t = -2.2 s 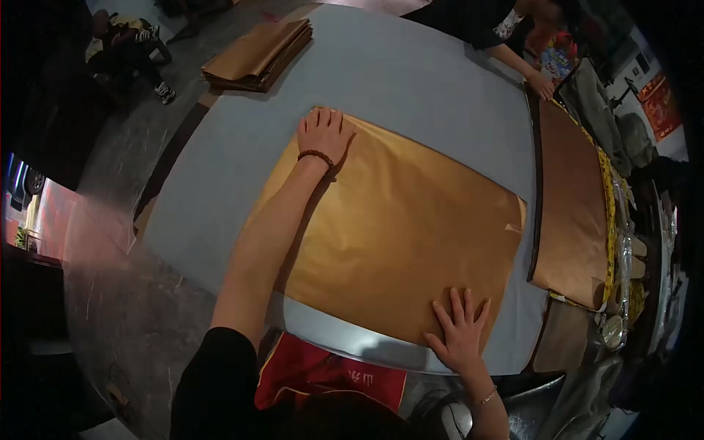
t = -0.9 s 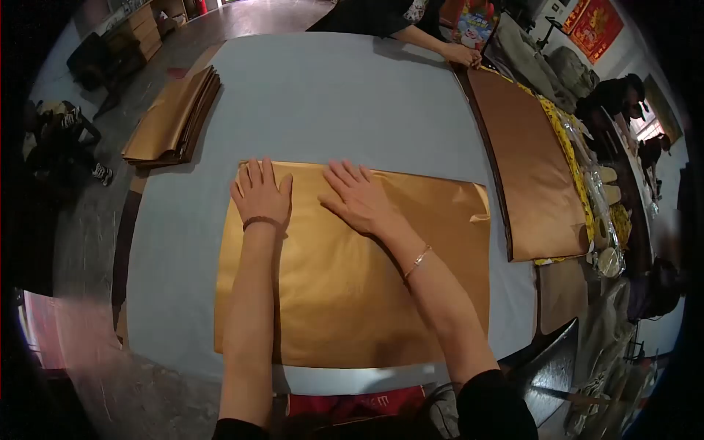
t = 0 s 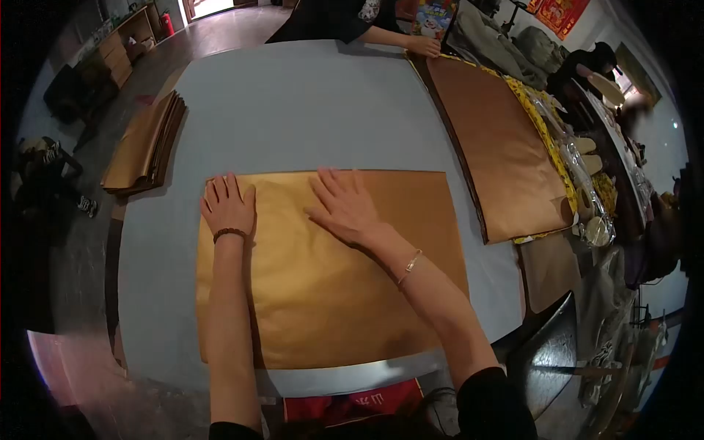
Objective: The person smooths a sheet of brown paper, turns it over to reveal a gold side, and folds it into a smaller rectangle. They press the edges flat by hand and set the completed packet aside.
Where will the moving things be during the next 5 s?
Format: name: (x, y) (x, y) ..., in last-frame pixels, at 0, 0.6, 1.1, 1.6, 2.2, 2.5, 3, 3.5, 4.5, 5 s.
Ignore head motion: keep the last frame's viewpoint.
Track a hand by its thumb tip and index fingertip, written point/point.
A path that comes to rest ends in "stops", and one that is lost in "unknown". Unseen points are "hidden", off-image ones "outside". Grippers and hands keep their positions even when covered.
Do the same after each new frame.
gold-brown paper sheet: (333, 267) (333, 267) (333, 267) (333, 267) (333, 267) (333, 267) (333, 267) (333, 267) (337, 268) (336, 219)
left hand: (249, 188)/(227, 175) (247, 188)/(226, 174) (249, 189)/(227, 175) (248, 186)/(228, 171) (329, 264)/(312, 224) (267, 340)/(241, 314) (368, 257)/(357, 218) (230, 174)/(229, 161) (223, 185)/(221, 177) (183, 143)/(178, 144)
right hand: (315, 204)/(326, 170) (391, 185)/(411, 158) (404, 180)/(417, 157) (413, 269)/(411, 238) (410, 330)/(406, 298) (412, 327)/(406, 298) (411, 331)/(407, 300) (413, 331)/(410, 303) (437, 172)/(437, 172) (469, 127)/(467, 126)

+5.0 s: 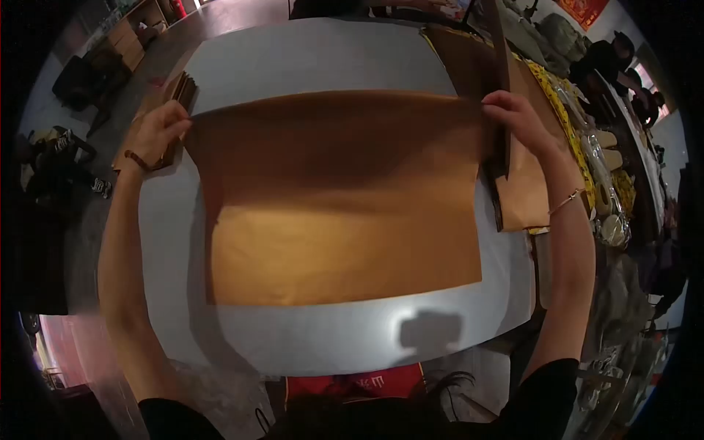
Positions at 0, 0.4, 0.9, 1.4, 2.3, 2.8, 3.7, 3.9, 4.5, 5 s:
gold-brown paper sheet: (343, 198) (290, 137) (317, 249) (311, 267) (323, 304) (318, 341) (308, 318) (314, 320) (326, 284) (328, 282)
left hand: (187, 123)/(183, 124) (34, 285)/(29, 286) (194, 344)/(194, 344) (289, 384)/(291, 374) (325, 406)/(344, 398) (280, 439)/(297, 434) outside/(243, 424) (234, 414)/(241, 392) (222, 368)/(203, 322) (228, 351)/(196, 320)
right hand: (486, 108)/(483, 107) (647, 187)/(650, 172) (457, 341)/(456, 341) (435, 368)/(432, 367) (486, 325)/(492, 302) (467, 329)/(461, 309) (413, 354)/(404, 349) (422, 368)/(418, 355) (424, 317)/(411, 304) (427, 310)/(417, 294)

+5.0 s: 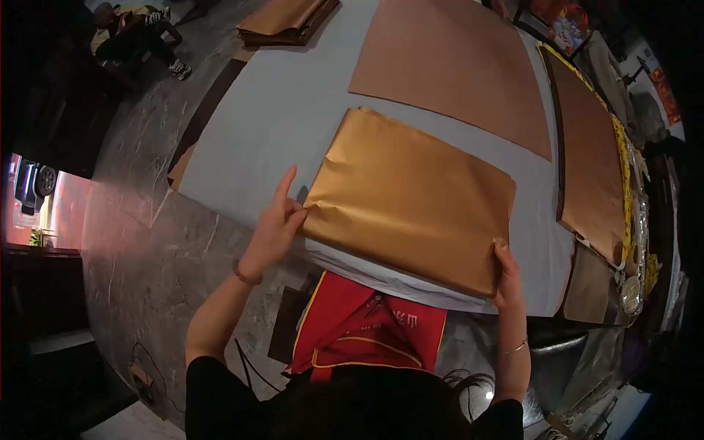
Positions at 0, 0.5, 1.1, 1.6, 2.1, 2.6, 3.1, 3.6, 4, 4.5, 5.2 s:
gold-brown paper sheet: (409, 200) (414, 207) (419, 223) (435, 212) (431, 217) (437, 216) (437, 218) (450, 218) stops
left hand: (303, 212)/(290, 166) (305, 217)/(306, 183) (314, 259)/(305, 232) (348, 250)/(354, 221) (342, 251)/(351, 226) (343, 246)/(351, 220) (376, 139)/(371, 133) (374, 136)/(375, 136) (376, 138)/(381, 133) stops
right hand: (497, 246)/(490, 233) (494, 252)/(487, 241) (498, 270)/(492, 260) (521, 257)/(513, 251) (519, 260)/(513, 256) (518, 258)/(511, 254) (519, 260)/(510, 259) (519, 260)/(513, 259) (518, 260)/(512, 257) (515, 267)/(519, 257) (515, 268)/(518, 259)

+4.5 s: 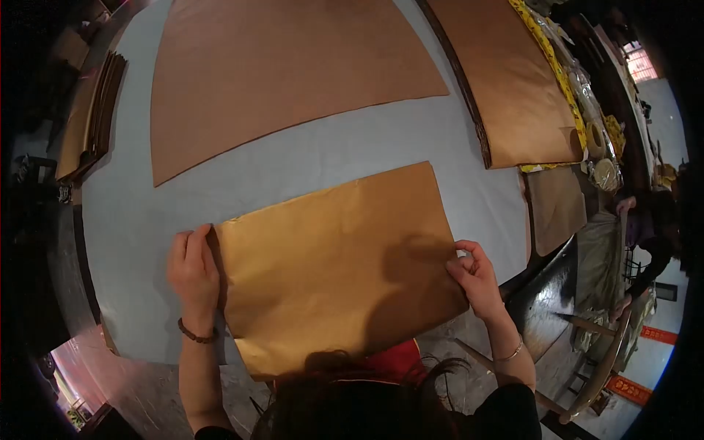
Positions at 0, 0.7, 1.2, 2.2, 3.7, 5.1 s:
gold-brown paper sheet: (339, 273) (340, 274) (336, 270) (338, 265) (328, 267) (317, 282)
left hand: (200, 238)/(204, 228) (202, 234)/(202, 225) (196, 233)/(195, 228) (254, 276)/(220, 244) (251, 259)/(222, 226) (233, 368)/(202, 348)
right hand: (449, 266)/(451, 247) (451, 264)/(451, 248) (451, 261)/(452, 245) (456, 259)/(458, 241) (250, 244)/(234, 227) (244, 258)/(222, 233)

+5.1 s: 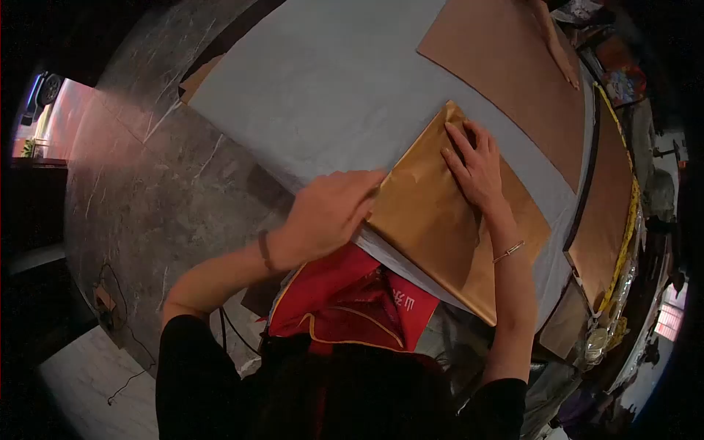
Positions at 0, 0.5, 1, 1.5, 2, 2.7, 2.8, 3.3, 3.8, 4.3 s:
left hand: (373, 206)/(382, 164) (368, 269)/(395, 223) (456, 160)/(453, 112) (448, 169)/(457, 116) (452, 170)/(454, 114) (453, 155)/(452, 111) (438, 165)/(439, 120) (368, 239)/(394, 209) (366, 240)/(384, 200) (384, 260)/(405, 217)
right hand: (449, 152)/(450, 125) (446, 153)/(450, 124) (450, 155)/(454, 126) (475, 171)/(488, 146) (511, 224)/(535, 203) (398, 258)/(407, 223) (397, 256)/(406, 222) (392, 261)/(403, 218) (391, 254)/(411, 205) (394, 253)/(413, 206)

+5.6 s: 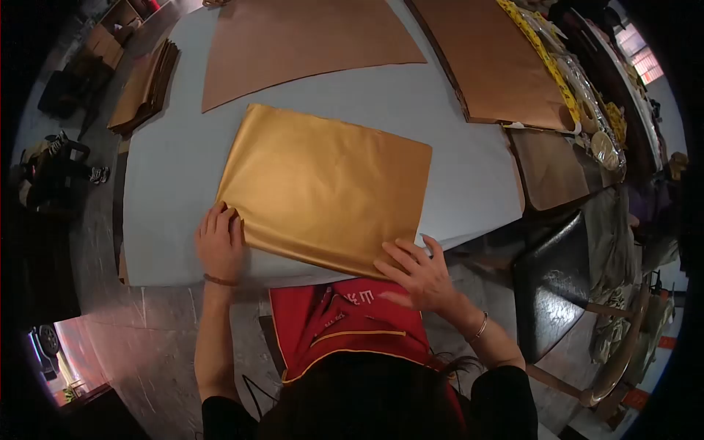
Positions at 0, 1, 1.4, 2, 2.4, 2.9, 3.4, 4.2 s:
gold-brown paper sheet: (327, 189) (320, 186) (304, 194) (307, 190) (312, 172) (314, 168) (327, 167) (294, 163)
left hand: (236, 220)/(230, 208) (232, 220)/(225, 203) (231, 218)/(222, 205) (289, 134)/(267, 114) (275, 113)/(247, 100) (232, 172)/(220, 156) (238, 188)/(231, 196) (154, 184)/(146, 154)
right hand: (387, 289)/(381, 261) (411, 146)/(411, 138) (370, 162)/(367, 139) (302, 250)/(283, 206) (306, 210)/(286, 182) (319, 207)/(301, 181) (315, 203)/(300, 174) (367, 119)/(362, 127)

